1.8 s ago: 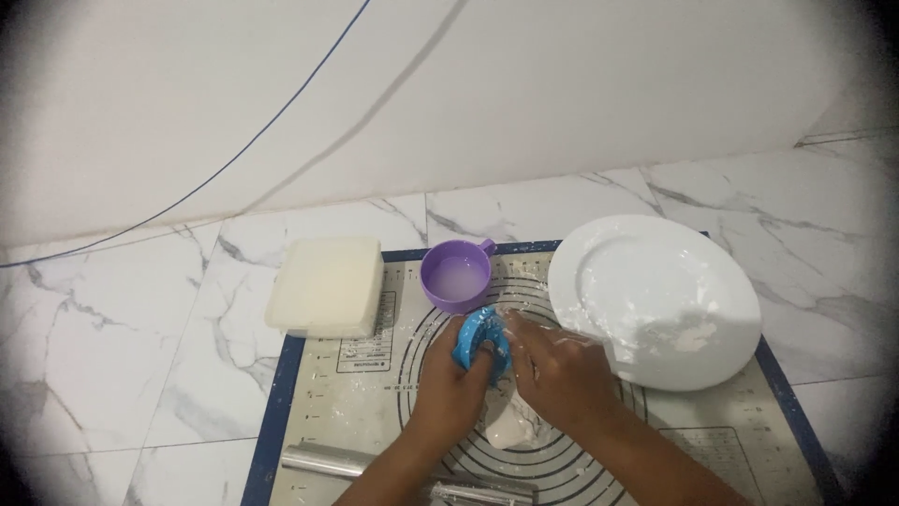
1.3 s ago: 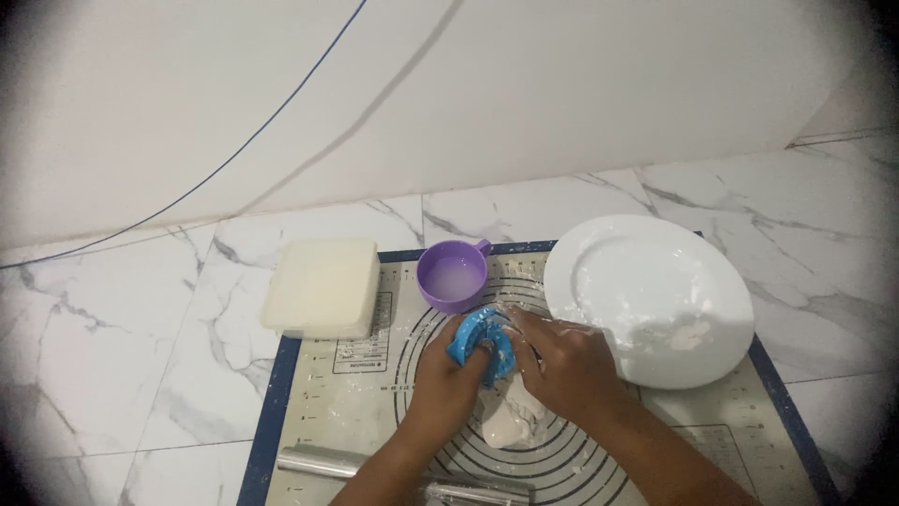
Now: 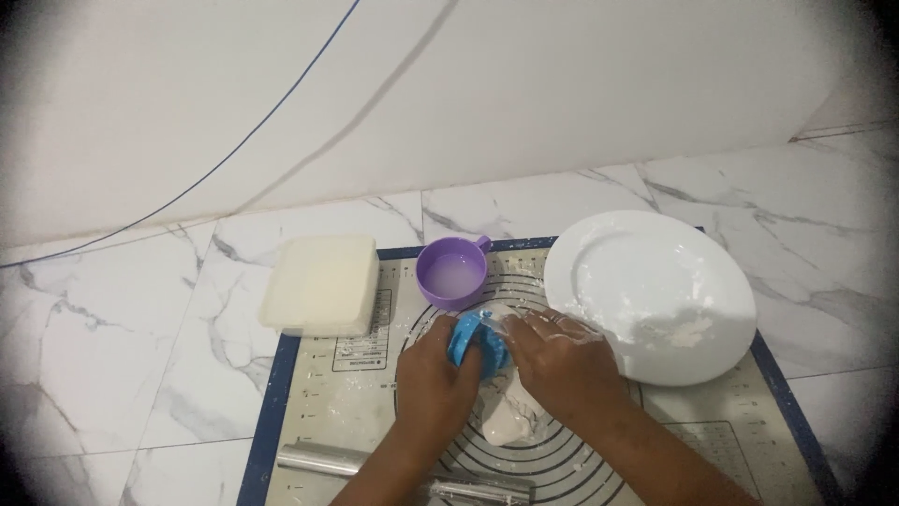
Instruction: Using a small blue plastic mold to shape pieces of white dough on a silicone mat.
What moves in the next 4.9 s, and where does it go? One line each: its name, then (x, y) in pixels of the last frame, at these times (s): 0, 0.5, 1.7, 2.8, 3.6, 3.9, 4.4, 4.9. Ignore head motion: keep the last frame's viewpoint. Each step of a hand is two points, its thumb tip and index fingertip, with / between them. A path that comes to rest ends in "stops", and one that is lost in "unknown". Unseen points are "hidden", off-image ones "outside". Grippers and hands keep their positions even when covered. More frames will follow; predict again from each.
blue plastic dumpling mold: (478, 343) (475, 347) (476, 347) (435, 344) (386, 427) (349, 440) stops
rough white dough lump: (508, 416) (508, 416) (508, 416) (508, 416) (513, 425) (494, 430) (489, 428) (486, 429)
left hand: (474, 351)/(469, 332) (467, 347)/(469, 330) (469, 349)/(472, 338) (437, 337)/(432, 322) (373, 382)/(355, 363) (376, 299)/(363, 284) stops
right hand: (512, 339)/(513, 319) (522, 339)/(523, 328) (511, 341)/(512, 327) (568, 381)/(564, 362) (516, 435)/(557, 373) (499, 451)/(530, 383) (503, 445)/(528, 389) (506, 445)/(523, 396)

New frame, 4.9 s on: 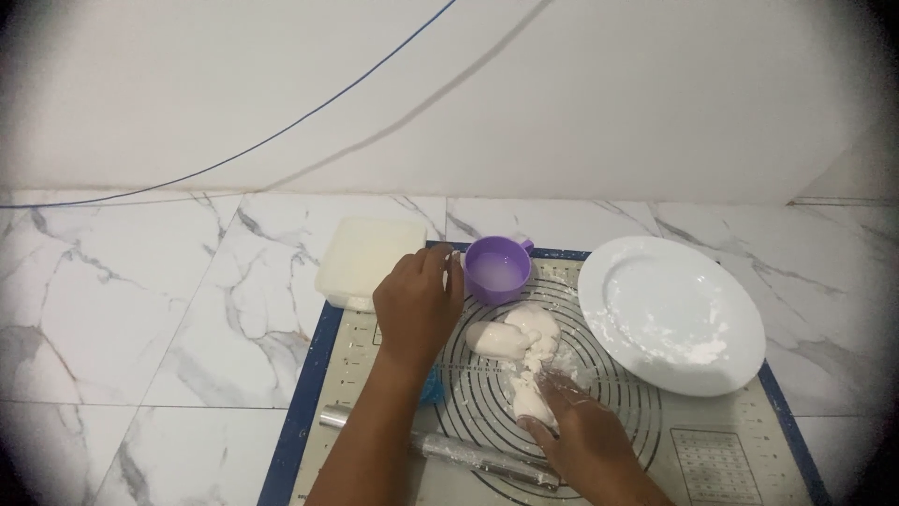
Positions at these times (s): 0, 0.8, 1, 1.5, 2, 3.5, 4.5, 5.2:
smooth white dough piece: (496, 339) (496, 339) (496, 339) (496, 339) (494, 340) (568, 299) (573, 338) (483, 404)
rough white dough lump: (531, 396) (490, 402) (477, 409) (535, 377) hidden (542, 355) (532, 335) (532, 335)
left hand: (447, 259)/(446, 250) (444, 256)/(442, 248) (443, 254)/(440, 248) (445, 257)/(444, 251) (448, 260)/(446, 252) (521, 383)/(512, 348) (487, 280)/(472, 290) (447, 249)/(448, 264)
right hand: (527, 424)/(545, 382) (496, 432)/(482, 378) (483, 424)/(477, 387) (531, 394)/(524, 339) (487, 357)/(488, 321) (597, 277)/(565, 262) (574, 290)/(565, 301) (500, 418)/(483, 396)

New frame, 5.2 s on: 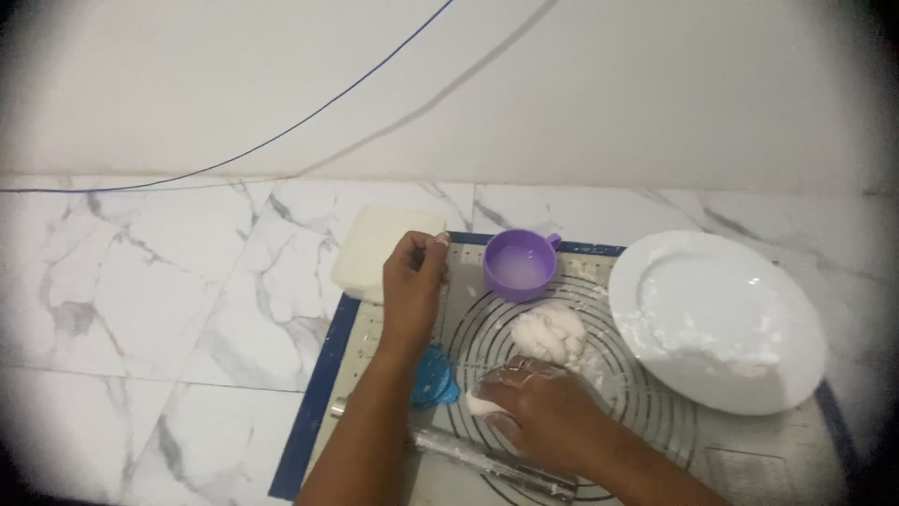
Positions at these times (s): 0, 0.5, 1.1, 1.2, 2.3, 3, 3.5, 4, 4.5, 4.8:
smooth white dough piece: (486, 402) (574, 385) (585, 307) (575, 312) (582, 300) (596, 335) (593, 323) (583, 339) stops
left hand: (441, 242)/(443, 258) (411, 242)/(415, 255) (428, 245)/(434, 262) (428, 244)/(436, 261) (433, 250)/(441, 264) (433, 251)/(439, 263) (433, 252)/(440, 265) (433, 253)/(440, 264) (441, 259)/(447, 271) (528, 358)/(529, 323)
right hand: (499, 420)/(483, 396) (574, 396)/(570, 367) (603, 272)/(565, 267) (588, 276)/(562, 274) (610, 277)/(591, 266) (593, 282)/(588, 317) (600, 273)/(584, 305) (588, 280)/(574, 320) (597, 275)/(587, 316) (596, 288)/(558, 284)

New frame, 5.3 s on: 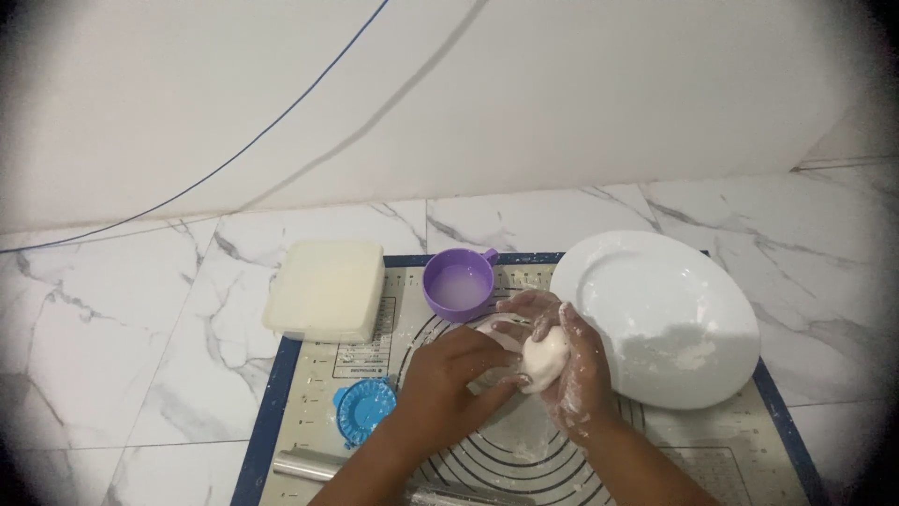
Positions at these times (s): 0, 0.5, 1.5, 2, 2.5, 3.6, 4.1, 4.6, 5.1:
smooth white dough piece: (544, 357) (541, 359) (535, 359) (536, 359) (544, 353) (540, 334) (554, 354) (519, 321) (501, 319)
left hand: (513, 387)/(513, 362) (512, 382)/(512, 377) (509, 375)/(512, 367) (502, 372)/(503, 366) (505, 374)/(507, 345) (289, 272)/(298, 290) (256, 273)/(250, 271) (338, 280)/(319, 257) (482, 345)/(483, 316)
right hand: (567, 308)/(548, 345) (560, 313)/(528, 332) (548, 324)/(517, 310) (562, 312)/(532, 341) (571, 305)/(541, 333) (560, 288)/(550, 288) (557, 280)/(551, 322) (532, 305)/(526, 278) (510, 334)/(508, 296)

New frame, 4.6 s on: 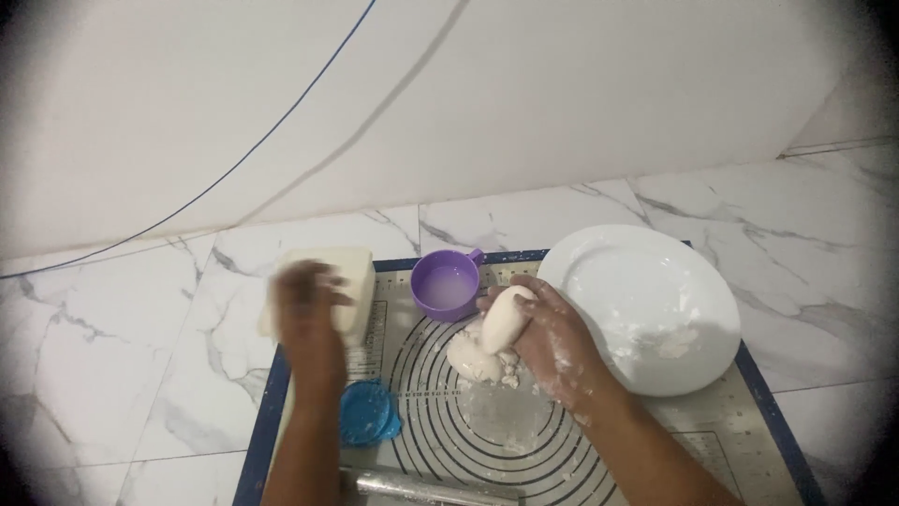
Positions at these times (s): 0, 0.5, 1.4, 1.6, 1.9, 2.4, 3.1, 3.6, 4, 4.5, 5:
smooth white dough piece: (506, 318) (487, 315) (500, 330) (518, 309) (557, 296) (551, 331) (529, 302) (516, 299) (517, 296) (497, 313) (493, 316)
left hand: (326, 283)/(307, 262) (468, 342)/(470, 314) (463, 347)/(469, 319) (459, 337)/(466, 311) (475, 357)/(478, 326) (481, 366)/(492, 333) (446, 367)/(450, 355) (439, 356)/(449, 338) (439, 356)/(458, 321) (480, 353)/(475, 318) (471, 346)/(471, 342)
right hand: (516, 301)/(512, 276) (495, 330)/(493, 293) (501, 344)/(497, 313) (529, 310)/(515, 283) (563, 282)/(559, 267) (548, 284)/(544, 322) (548, 287)/(527, 274) (523, 297)/(507, 279) (526, 292)/(507, 276) (511, 313)/(492, 288) (508, 314)/(493, 294)

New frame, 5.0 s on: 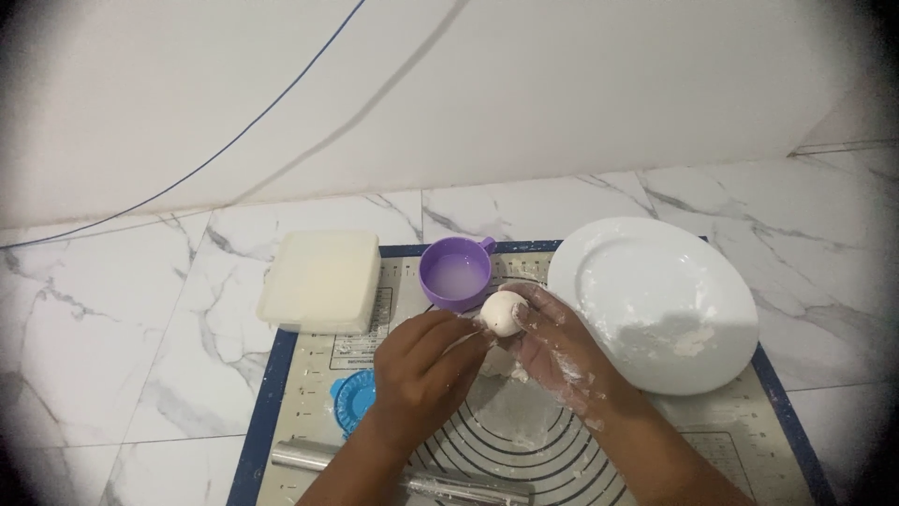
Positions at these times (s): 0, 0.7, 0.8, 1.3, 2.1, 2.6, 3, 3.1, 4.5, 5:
smooth white dough piece: (503, 312) (501, 313) (501, 313) (502, 313) (497, 317) (506, 307) (505, 310) (504, 311) (515, 308) (530, 322)
left hand: (484, 343)/(485, 339) (475, 337)/(475, 330) (472, 338)/(476, 331) (464, 334)/(461, 322) (466, 337)/(463, 326) (464, 336)/(463, 308) (473, 337)/(477, 324) (474, 338)/(478, 326) (415, 289)/(402, 287) (429, 306)/(419, 291)
right hand: (520, 311)/(503, 289) (505, 326)/(505, 289) (502, 328)/(505, 290) (504, 326)/(506, 292) (498, 330)/(501, 294) (514, 312)/(511, 286) (507, 323)/(510, 288) (505, 327)/(508, 290) (518, 301)/(519, 284) (538, 324)/(532, 293)

